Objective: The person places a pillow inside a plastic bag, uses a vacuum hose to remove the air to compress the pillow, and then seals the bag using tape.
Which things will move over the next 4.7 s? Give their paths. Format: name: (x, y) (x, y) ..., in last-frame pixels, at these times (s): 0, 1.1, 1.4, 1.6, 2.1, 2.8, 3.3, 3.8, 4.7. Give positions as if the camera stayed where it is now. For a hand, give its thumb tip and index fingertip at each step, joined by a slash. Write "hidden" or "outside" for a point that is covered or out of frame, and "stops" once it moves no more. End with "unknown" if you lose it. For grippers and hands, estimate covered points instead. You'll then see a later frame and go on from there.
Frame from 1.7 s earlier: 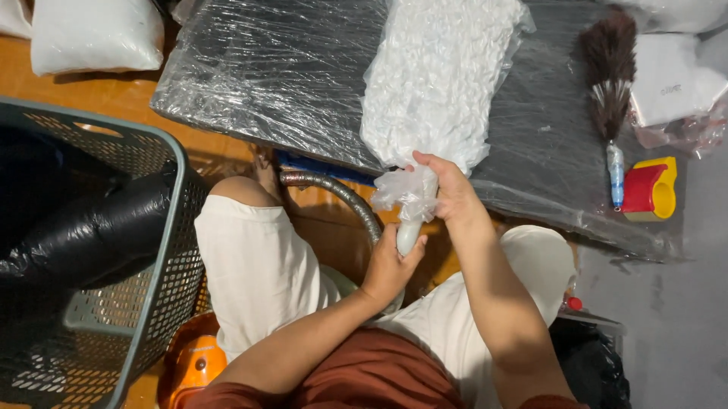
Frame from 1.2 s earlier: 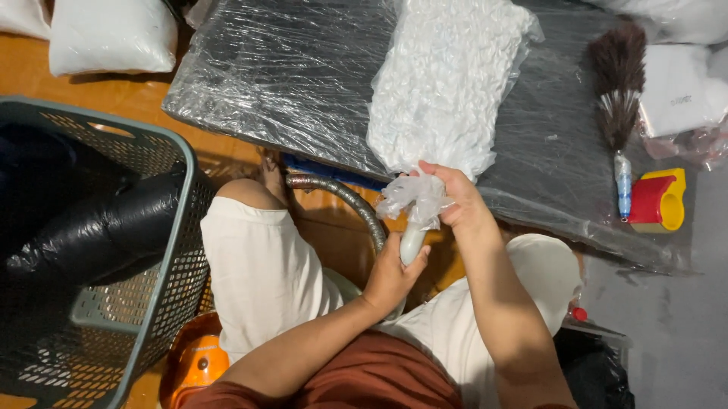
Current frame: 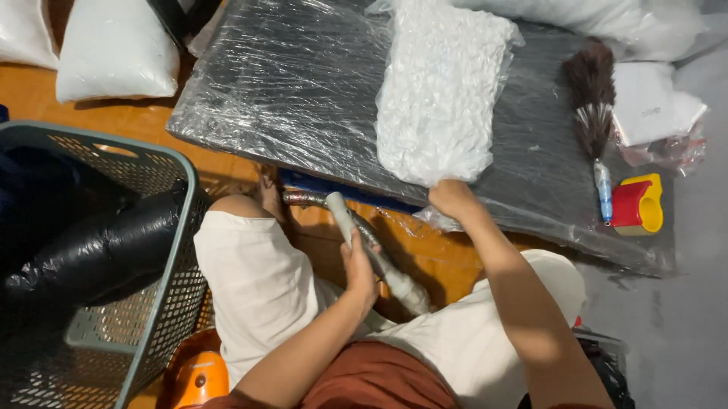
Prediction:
white pillow in clear plastic bag: (441, 93) (460, 96) (440, 110) (427, 134) (422, 141) (449, 90) (446, 99) (443, 70) (416, 103)
vacuum hose with white nozzle: (358, 225) (388, 229) stops
left hand: (359, 231)/(364, 238) (421, 209)/(428, 211) (363, 228)/(375, 224) (212, 302)/(209, 305) outside (241, 226)/(237, 238) (419, 120)/(387, 135) (452, 113)/(417, 109) (412, 141)/(388, 116)
right hand: (427, 188)/(442, 189) (448, 191)/(463, 202) (447, 188)/(462, 196) (445, 181)/(465, 187) (443, 175)/(461, 180) (441, 195)/(450, 201) (441, 196)/(446, 202) (442, 202)/(453, 208) (396, 211)/(404, 207)

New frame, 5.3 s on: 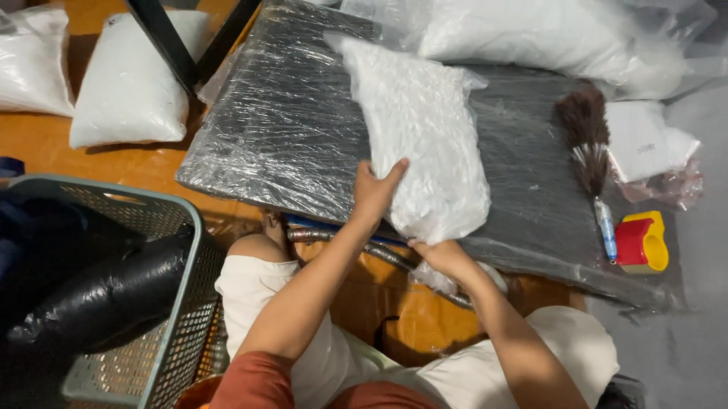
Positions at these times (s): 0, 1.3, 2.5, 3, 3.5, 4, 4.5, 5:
white pillow in clear plastic bag: (421, 142) (441, 146) (449, 138) (453, 139) (455, 144) (454, 139) stops
left hand: (413, 163)/(388, 171) (434, 184)/(396, 194) (433, 213)/(422, 226) (432, 218)/(420, 230) (444, 244)/(438, 249) (449, 242)/(446, 248) (446, 238)/(437, 242) (433, 240)/(435, 244)
right hand: (407, 245)/(421, 240) (435, 228)/(440, 236) (432, 232)/(435, 235) (444, 233)/(443, 233) (444, 251)/(453, 246) (444, 258)/(442, 248) (421, 280)/(424, 261) (431, 228)/(428, 241)

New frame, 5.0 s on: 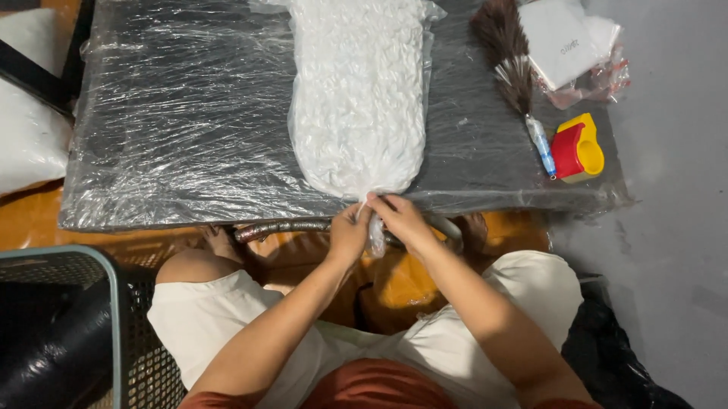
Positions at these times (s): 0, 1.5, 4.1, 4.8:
white pillow in clear plastic bag: (361, 93) (364, 93) (356, 99) (356, 108)
left hand: (373, 207)/(378, 210) (362, 212)/(357, 216) (364, 198)/(371, 199) (348, 194)/(369, 200)
right hand: (368, 195)/(370, 208) (372, 218)/(384, 223) unknown

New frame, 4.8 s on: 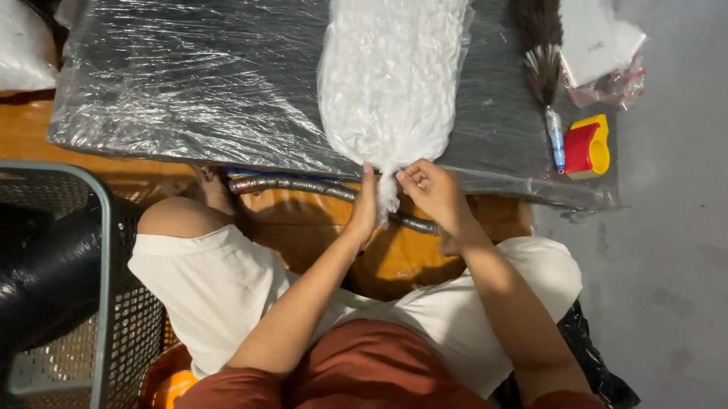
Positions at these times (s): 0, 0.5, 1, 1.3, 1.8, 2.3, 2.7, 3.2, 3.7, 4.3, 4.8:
white pillow in clear plastic bag: (390, 68) (389, 74) (386, 79) (387, 84) (384, 87) (385, 90) (389, 88) (393, 84) (387, 82) stops
strip of clear tape: hidden (469, 212) (409, 189) (408, 191) (379, 202) (355, 211) (361, 194) (377, 185) (395, 176) (446, 196) (411, 200)
left hand: (370, 159)/(384, 169) (382, 168)/(391, 190) (379, 170)/(391, 190) (381, 173)/(390, 187) (375, 179)/(388, 194) (374, 179)/(396, 187) (384, 184)/(396, 186) (389, 194)/(397, 194) (386, 185)/(397, 184) (384, 187)/(389, 193) (393, 189)/(389, 194)
right hand: (403, 178)/(405, 178) (395, 183)/(398, 180) (421, 194)/(422, 192) (420, 193)/(419, 190) (382, 205)/(377, 192) (367, 220)/(360, 219) (411, 216)/(417, 221) (349, 202)/(355, 194) (400, 151)/(395, 154) (432, 190)/(429, 193) (441, 203)/(432, 193)

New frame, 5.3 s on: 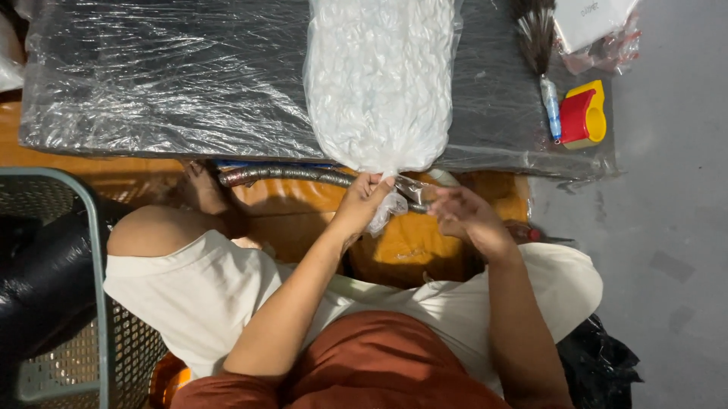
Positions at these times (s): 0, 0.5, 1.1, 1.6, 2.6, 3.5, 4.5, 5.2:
strip of clear tape: (414, 191) (408, 188) (355, 191) (364, 187) (390, 180) (416, 182) (414, 185) (419, 187)
left hand: (387, 180)/(383, 183) (384, 175)/(386, 190) (389, 183)/(393, 185) (393, 185)/(388, 185) (397, 190)/(387, 190) (400, 193)/(396, 189) (401, 194)/(394, 194) (399, 191)/(393, 196)
right hand: (451, 197)/(437, 189) (424, 191)/(420, 188) (340, 185)/(330, 184) (416, 215)/(425, 218) (400, 193)/(405, 178) (440, 176)/(427, 172) (432, 189)/(428, 185) (442, 189)/(439, 183)

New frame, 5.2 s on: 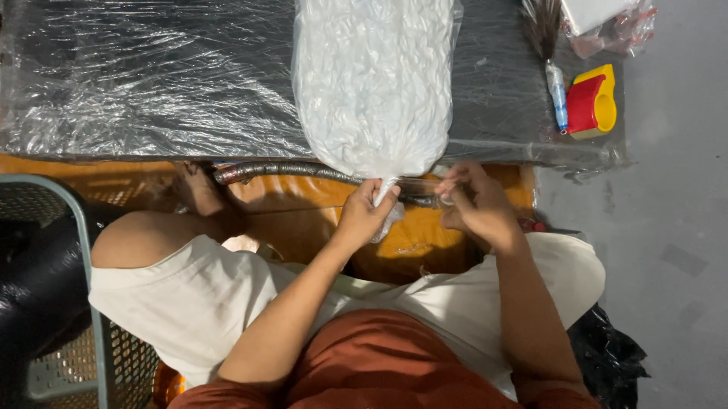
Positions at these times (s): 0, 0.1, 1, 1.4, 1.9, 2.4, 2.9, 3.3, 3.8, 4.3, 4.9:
right hand: (443, 189)/(440, 182) (447, 188)/(445, 186) (443, 186)/(436, 180) (446, 186)/(435, 182) (442, 190)/(435, 183) (436, 193)/(427, 189) (431, 193)/(429, 196) (435, 189)/(432, 193) (435, 188)/(435, 183) (446, 188)/(440, 180) (428, 193)/(430, 190)

